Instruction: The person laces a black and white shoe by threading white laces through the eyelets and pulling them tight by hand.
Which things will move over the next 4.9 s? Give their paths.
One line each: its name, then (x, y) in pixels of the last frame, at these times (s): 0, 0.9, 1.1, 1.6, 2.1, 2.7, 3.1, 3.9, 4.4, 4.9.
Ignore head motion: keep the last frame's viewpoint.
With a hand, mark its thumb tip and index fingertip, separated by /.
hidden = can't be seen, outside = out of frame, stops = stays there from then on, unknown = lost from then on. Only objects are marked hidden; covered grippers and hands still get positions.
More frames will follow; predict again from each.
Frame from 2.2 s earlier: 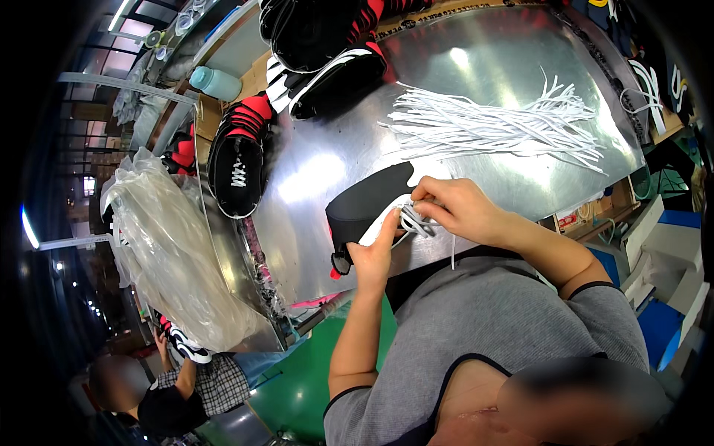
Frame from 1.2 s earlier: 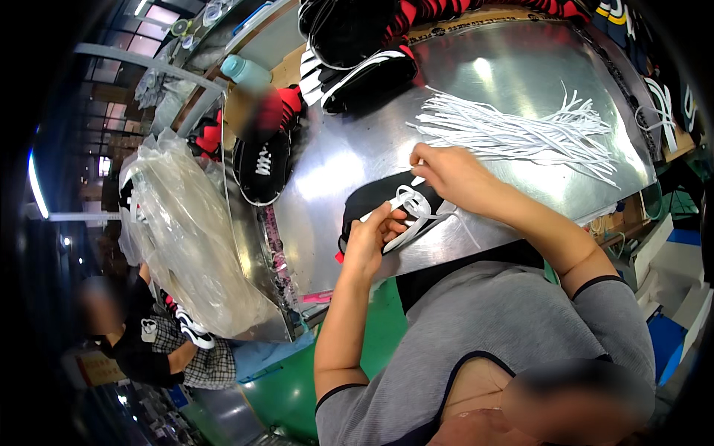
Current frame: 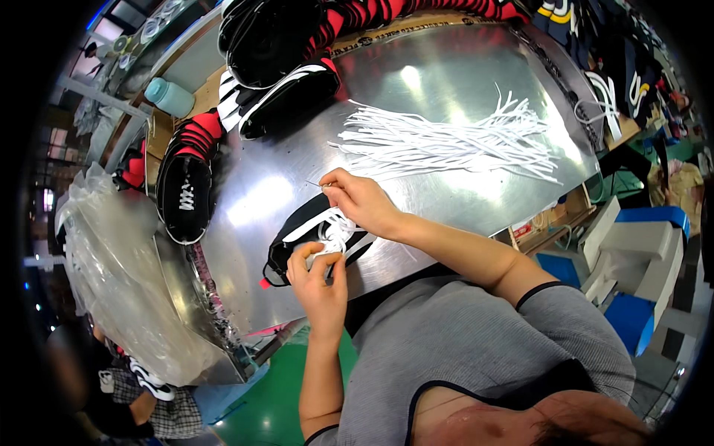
black and white shoe upper: (316, 234) (317, 233) (320, 233) (316, 240) (319, 242) (324, 246) (326, 257) (327, 239) (328, 227) (324, 222)
white shoelace: (336, 232) (337, 228) (338, 233) (343, 253) (338, 255) (358, 249) (361, 258) (353, 240) (347, 227) (348, 226)
small lacing hook tool: (325, 185) hidden hidden hidden hidden (341, 219) (337, 226) (350, 205) (360, 192) hidden
left hand: (343, 258)/(339, 256) (336, 247)/(324, 247) (341, 250)/(333, 248) (346, 260)/(340, 260) (349, 264)/(344, 263) (348, 263)/(331, 250) (338, 246)/(321, 236) (336, 250)/(326, 230) (320, 236)/(307, 215) (341, 237)/(330, 225)
right hand: (327, 193)/(326, 187) (359, 241)/(360, 236) (349, 245)/(352, 235) (344, 248)/(334, 242) (347, 256)/(337, 249) (334, 231)/(323, 223) (333, 236)/(325, 227) (343, 249)/(338, 232) (354, 198)/(357, 190) (387, 274)/(388, 266)

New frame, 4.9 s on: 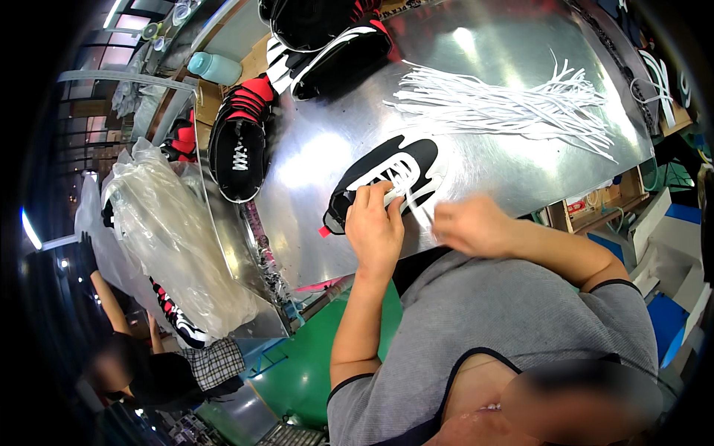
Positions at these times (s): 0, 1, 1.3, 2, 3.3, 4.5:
black and white shoe upper: (383, 182) (382, 185) (377, 187) (386, 185) (378, 198) (386, 216)
white shoelace: (406, 187) (408, 180) (400, 178) (414, 183) (412, 218) (401, 215)
left hand: (398, 197)/(389, 185) (404, 194)/(398, 185) (405, 198)/(396, 188) (409, 196)/(395, 193) (406, 220)/(403, 219) (376, 196)/(373, 188)
right hand: (442, 238)/(444, 229) (421, 176)/(416, 168) (410, 174)/(407, 158) (435, 197)/(435, 189) (417, 210)/(406, 197) (406, 204)/(398, 198)

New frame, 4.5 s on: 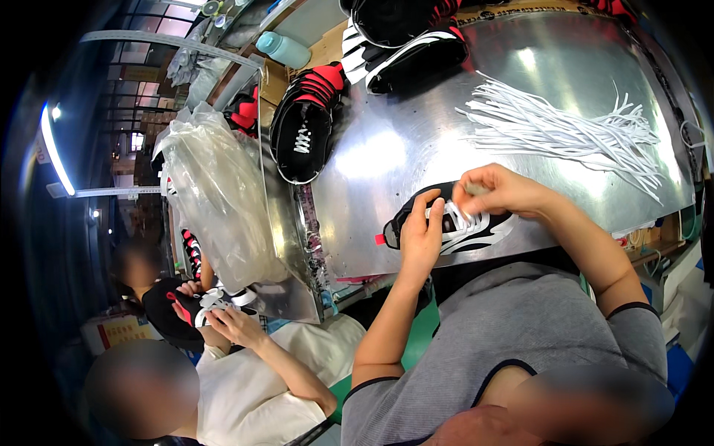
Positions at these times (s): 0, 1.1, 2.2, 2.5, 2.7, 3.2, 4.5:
black and white shoe upper: (444, 221) (441, 213) (447, 201) (450, 195) (454, 194) (447, 205) (443, 194)
white shoelace: (461, 222) (466, 218) (464, 194) (466, 195) (471, 193) (463, 202) (458, 194)
left hand: (438, 200)/(435, 191) (458, 210)/(438, 191) (450, 197)/(439, 177) (452, 193)/(439, 174) (457, 195)/(439, 171) (458, 202)/(439, 171) (435, 198)/(429, 182)
right hand: (468, 212)/(461, 205) (473, 203)/(477, 199) (491, 181)/(486, 176) (531, 41)/(508, 27) (502, 109)/(491, 100) (473, 168)/(470, 161) (458, 225)/(450, 217)

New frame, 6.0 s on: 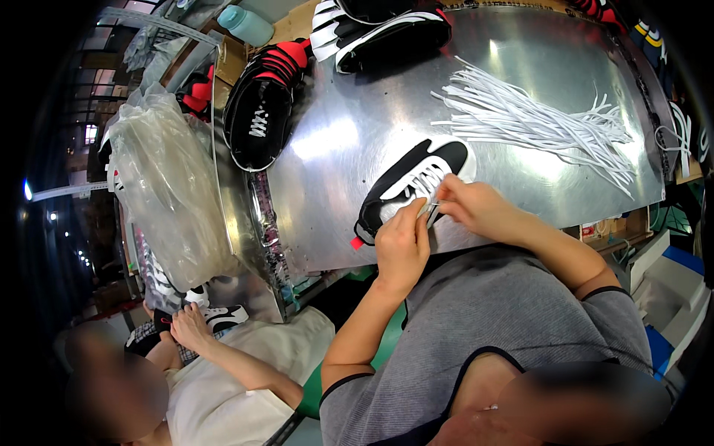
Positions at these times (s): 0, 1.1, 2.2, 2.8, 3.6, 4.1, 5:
black and white shoe upper: (413, 190) (422, 208) (417, 205) (418, 196) (264, 151) (261, 98) (244, 100)
white shoelace: (426, 185) (437, 204) (430, 212) (442, 191) (266, 163) (262, 100) (247, 99)
small lacing hook tool: hidden (448, 164) hidden (464, 146) hidden hidden hidden
black and white shoe upper: (393, 43) (393, 43) (393, 43) (393, 43) (393, 43) (393, 43) (381, 98)
left hand: (422, 216)/(420, 199) (408, 221)/(421, 216) (413, 209)/(403, 180) (393, 239)/(373, 220) (290, 114)/(264, 117) (307, 67)/(285, 66) (319, 98)/(317, 81)
right hand: (444, 205)/(446, 194) (437, 169)/(438, 160) (435, 201)/(429, 196) (448, 158)/(440, 153) (480, 148)/(478, 138) (480, 146)/(477, 139) (479, 127)/(480, 122)

